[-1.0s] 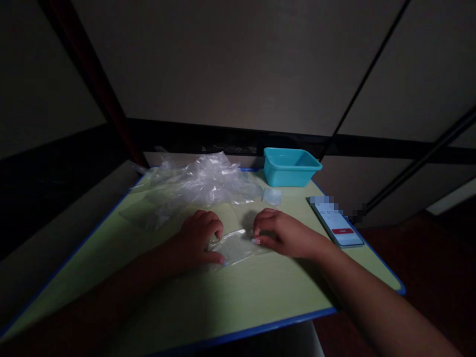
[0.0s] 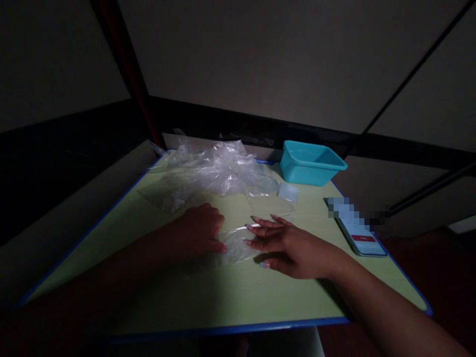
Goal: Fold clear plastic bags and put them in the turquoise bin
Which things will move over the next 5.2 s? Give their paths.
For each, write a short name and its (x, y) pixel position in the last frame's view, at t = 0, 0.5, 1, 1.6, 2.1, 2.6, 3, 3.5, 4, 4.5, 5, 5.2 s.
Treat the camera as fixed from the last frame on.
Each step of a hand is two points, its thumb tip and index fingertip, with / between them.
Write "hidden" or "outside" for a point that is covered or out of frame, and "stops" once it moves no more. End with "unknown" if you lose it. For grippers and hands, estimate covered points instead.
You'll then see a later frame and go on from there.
clear plastic bag: (235, 245) (235, 245) (235, 248) (234, 248) (235, 248) (232, 243) (233, 236) (233, 227) (234, 228) (235, 229) (239, 230) (236, 226)
left hand: (222, 251)/(212, 239) (217, 253)/(217, 237) (218, 247)/(209, 242) (222, 247)/(210, 248) (220, 241)/(207, 236) (216, 234)/(207, 237) (224, 228)/(218, 219) (218, 210)/(216, 204) (228, 201)/(229, 207) (213, 270)/(227, 209) (238, 210)/(237, 198) (234, 204)/(236, 196)

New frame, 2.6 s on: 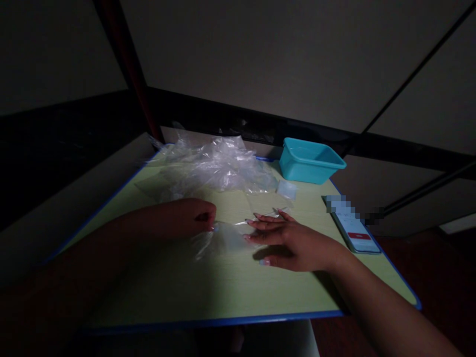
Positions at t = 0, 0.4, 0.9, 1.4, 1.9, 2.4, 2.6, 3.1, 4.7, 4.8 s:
clear plastic bag: (230, 238) (231, 231) (231, 222) (232, 223) (233, 224) (237, 225) (234, 221) (233, 221) stops
left hand: (214, 229)/(205, 231) (222, 223)/(217, 214) (216, 204)/(215, 199) (227, 195)/(228, 202) (211, 264)/(226, 204) (236, 204)/(235, 194) (233, 199)/(234, 192) (232, 198)/(236, 192) unknown
right hand: (265, 265)/(245, 240) (263, 266)/(244, 235) (264, 236)/(250, 227) (264, 239)/(250, 225) (263, 243)/(248, 225) (262, 246)/(246, 226) (261, 248)/(245, 228) (257, 266)/(240, 235) (249, 279)/(232, 236) (249, 277)/(232, 234)

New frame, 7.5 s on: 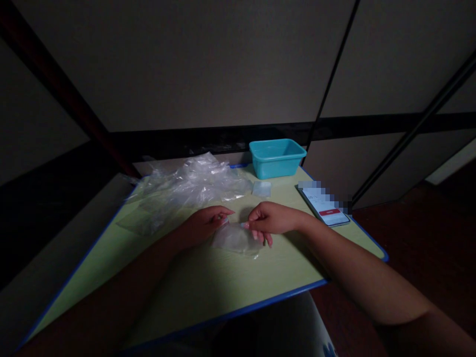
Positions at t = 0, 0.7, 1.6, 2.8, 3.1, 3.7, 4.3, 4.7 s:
clear plastic bag: (237, 239) (243, 243) (247, 244) (252, 242) stops
left hand: (227, 219)/(232, 216) (237, 239)/(249, 218) (242, 256)/(250, 224) (239, 246)/(249, 224) (242, 243)/(247, 221) (241, 248)/(246, 223) (238, 241)/(249, 220) (240, 245)/(249, 223)
right hand: (242, 229)/(256, 239) (253, 238)/(261, 244) (258, 239)/(265, 246) (254, 226)/(262, 237) (238, 216)/(242, 233) (250, 211)/(262, 228) (261, 228)/(264, 226) (265, 228)/(267, 227)

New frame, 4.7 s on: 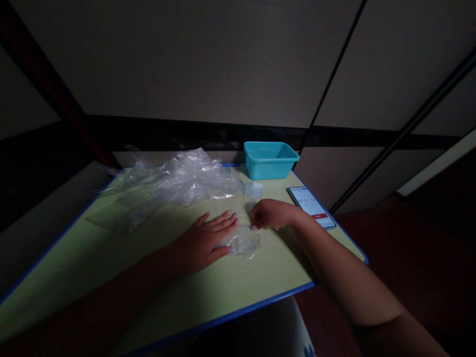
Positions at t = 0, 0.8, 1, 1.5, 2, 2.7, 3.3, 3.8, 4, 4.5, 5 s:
clear plastic bag: (240, 241) (241, 240) (241, 238) (242, 236) (242, 234) (224, 237) (227, 236) (225, 240) stops
right hand: (256, 230)/(257, 229) (256, 224)/(259, 227) (258, 224)/(260, 227) (256, 221)/(258, 225) (248, 215)/(257, 217) (224, 244)/(216, 215) (228, 260)/(219, 212) (234, 257)/(221, 221) (233, 256)/(222, 216) (223, 253)/(215, 221) (230, 246)/(221, 219)

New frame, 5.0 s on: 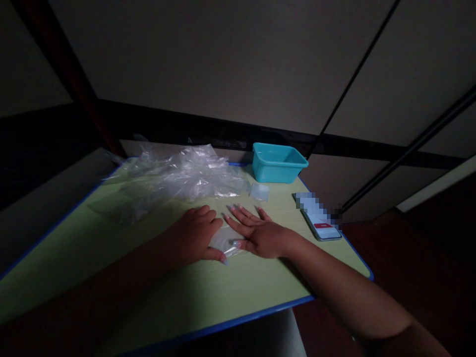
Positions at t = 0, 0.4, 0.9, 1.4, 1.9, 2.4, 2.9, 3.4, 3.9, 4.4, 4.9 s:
clear plastic bag: (229, 241) (232, 240) (234, 245) (234, 245) (235, 240) (237, 236) (235, 238) (241, 228) (233, 215) (232, 222) (230, 230)
left hand: (224, 262)/(214, 235) (225, 262)/(214, 236) (226, 238)/(216, 232) (215, 211)/(210, 220) (218, 212)/(213, 219) (221, 212)/(216, 219) (225, 238)/(239, 219) (229, 220)/(235, 215) (221, 204)/(221, 211) (223, 208)/(222, 208) (220, 218)/(208, 214)
right hand: (234, 248)/(225, 218) (237, 254)/(229, 218) (244, 223)/(235, 204) (232, 244)/(230, 242) (233, 312)/(210, 274) (228, 287)/(211, 264) (239, 250)/(231, 259) (252, 215)/(234, 223) (254, 212)/(237, 196) (248, 209)/(245, 203) (248, 213)/(246, 207)

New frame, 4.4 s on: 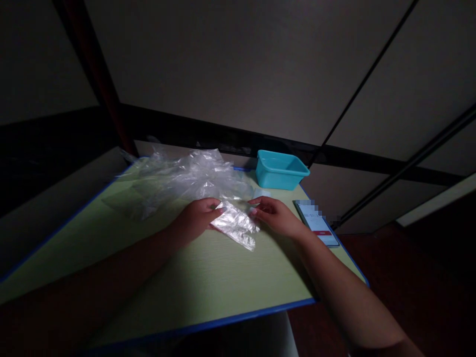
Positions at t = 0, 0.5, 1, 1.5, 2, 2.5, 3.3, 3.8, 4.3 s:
clear plastic bag: (236, 223) (233, 231) (235, 232) (239, 236) (240, 235) (241, 238) (236, 239) stops
left hand: (227, 209)/(226, 209) (224, 219)/(213, 215) (228, 233)/(223, 234) (230, 245)/(224, 239) (244, 283)/(261, 250) (241, 257)/(251, 235) (228, 229)/(231, 227) (227, 228)/(228, 228) (230, 231)/(231, 230)
right hand: (251, 212)/(248, 206) (251, 216)/(249, 210) (250, 240)/(245, 241) (254, 218)/(250, 218) (250, 218)/(249, 219) (254, 211)/(252, 214) (241, 225)/(244, 218) (244, 226)/(244, 222) (245, 225)/(244, 224)

